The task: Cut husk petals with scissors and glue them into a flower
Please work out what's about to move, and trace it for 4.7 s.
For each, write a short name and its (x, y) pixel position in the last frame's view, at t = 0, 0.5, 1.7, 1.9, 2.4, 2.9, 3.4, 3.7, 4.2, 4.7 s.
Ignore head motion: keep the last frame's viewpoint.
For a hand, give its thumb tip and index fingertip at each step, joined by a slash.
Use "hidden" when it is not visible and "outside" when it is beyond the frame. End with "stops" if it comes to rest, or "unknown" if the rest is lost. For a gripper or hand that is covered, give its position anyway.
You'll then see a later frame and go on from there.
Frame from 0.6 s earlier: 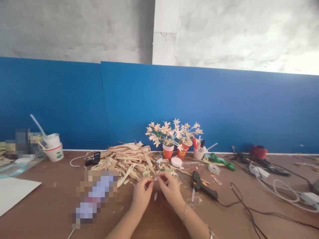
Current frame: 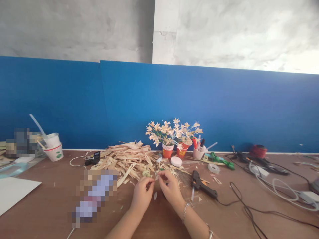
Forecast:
right hand: (161, 177)/(157, 176) (160, 177)/(157, 175) (159, 174)/(159, 178) (159, 175)/(159, 178) (157, 177)/(157, 179) (157, 178)/(157, 179) (157, 178)/(157, 180) (157, 177)/(157, 179) (157, 176)/(157, 177) (158, 178)/(159, 183)

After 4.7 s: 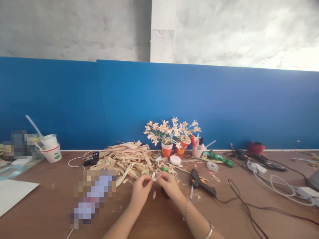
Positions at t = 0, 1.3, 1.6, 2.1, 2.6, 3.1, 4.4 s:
black hot glue gun: (199, 182) (199, 182) (196, 179) (193, 172) (164, 182) (162, 184) (162, 185)
right hand: (157, 177)/(158, 182) (181, 172)/(180, 171) (203, 186)/(201, 179) (194, 175)/(193, 171) (166, 186)/(165, 184) (164, 190)/(164, 187) (164, 190)/(164, 187)

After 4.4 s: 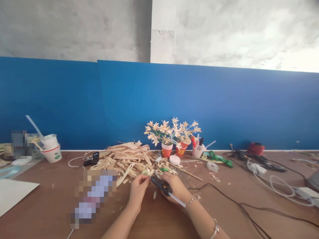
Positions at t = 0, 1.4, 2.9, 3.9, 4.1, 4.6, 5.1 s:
black hot glue gun: (162, 185) (162, 185) (190, 171) (197, 181) stops
pale cut husk petal: hidden (147, 189) (147, 189) (147, 189) (148, 187) (152, 180) (153, 178)
right hand: (165, 190)/(164, 187) (165, 190)/(164, 188) (193, 178)/(190, 170) (149, 190)/(149, 190) (150, 189)/(150, 190) (154, 178)/(154, 186) (156, 181)/(154, 183)

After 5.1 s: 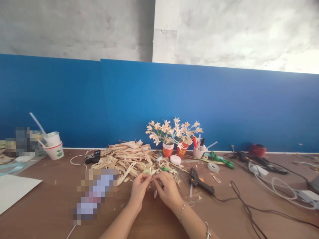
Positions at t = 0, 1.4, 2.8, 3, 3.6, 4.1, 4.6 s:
small partly assembled husk flower: (153, 173) (155, 177) (158, 179) (159, 180) (160, 182) (159, 180) (157, 178)
left hand: (152, 177)/(150, 180) (155, 180)/(154, 182) (160, 183)/(156, 184) (161, 184)/(159, 185) (162, 188)/(162, 191) (161, 183)/(159, 188) (159, 181)/(157, 186)

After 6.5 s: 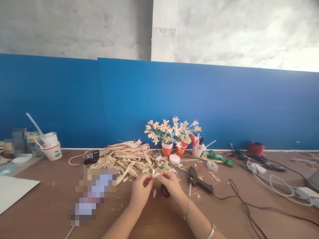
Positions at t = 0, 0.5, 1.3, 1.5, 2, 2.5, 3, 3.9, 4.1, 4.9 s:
small partly assembled husk flower: (155, 174) (155, 174) (154, 174) (154, 174) (155, 175) (156, 173) (147, 170) (150, 172) (148, 171) (153, 173)
pale cut husk petal: (155, 193) (155, 193) (155, 193) (155, 193) (155, 193) (155, 193) (155, 193) (155, 193) (153, 194) (154, 184)
left hand: (152, 179)/(154, 180) (153, 179)/(154, 179) (153, 179)/(155, 182) (153, 179)/(154, 184) (155, 180)/(153, 187) (154, 180)/(154, 180) (147, 173)/(147, 176) (150, 175)/(149, 177) (150, 174)/(148, 176) (152, 177)/(152, 180)
right hand: (157, 175)/(161, 180) (157, 175)/(161, 180) (156, 176)/(159, 181) (156, 176)/(159, 180) (157, 177)/(159, 180) (158, 175)/(160, 178) (161, 172)/(161, 176) (162, 190)/(157, 192) (158, 193)/(155, 193) (155, 185)/(156, 183)

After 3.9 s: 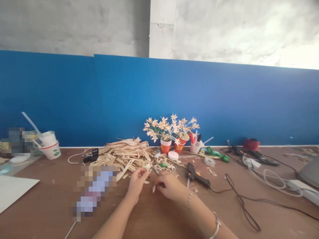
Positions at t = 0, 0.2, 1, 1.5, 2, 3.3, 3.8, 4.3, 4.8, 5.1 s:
small partly assembled husk flower: (149, 169) (148, 168) (152, 169) (155, 170) (155, 170) (150, 168) (152, 169) (152, 169) (156, 170) (145, 165)
pale cut husk petal: (154, 189) (153, 190) (153, 180) (154, 179) hidden (152, 178) (153, 179) (152, 179) hidden hidden
left hand: (150, 171)/(148, 173) (149, 171)/(147, 173) (151, 174)/(151, 177) (152, 175)/(153, 178) (151, 175)/(152, 178) (151, 171)/(150, 175) (152, 173)/(151, 176) (152, 173)/(151, 176) (152, 175)/(153, 179) (145, 170)/(146, 174)
right hand: (161, 186)/(157, 187) (157, 189)/(154, 188) (155, 181)/(155, 179) (152, 180)/(155, 177) (157, 180)/(156, 175) (152, 179)/(152, 182) (152, 179)/(154, 183) (152, 179)/(155, 183) (155, 180)/(156, 184) (162, 176)/(163, 180)

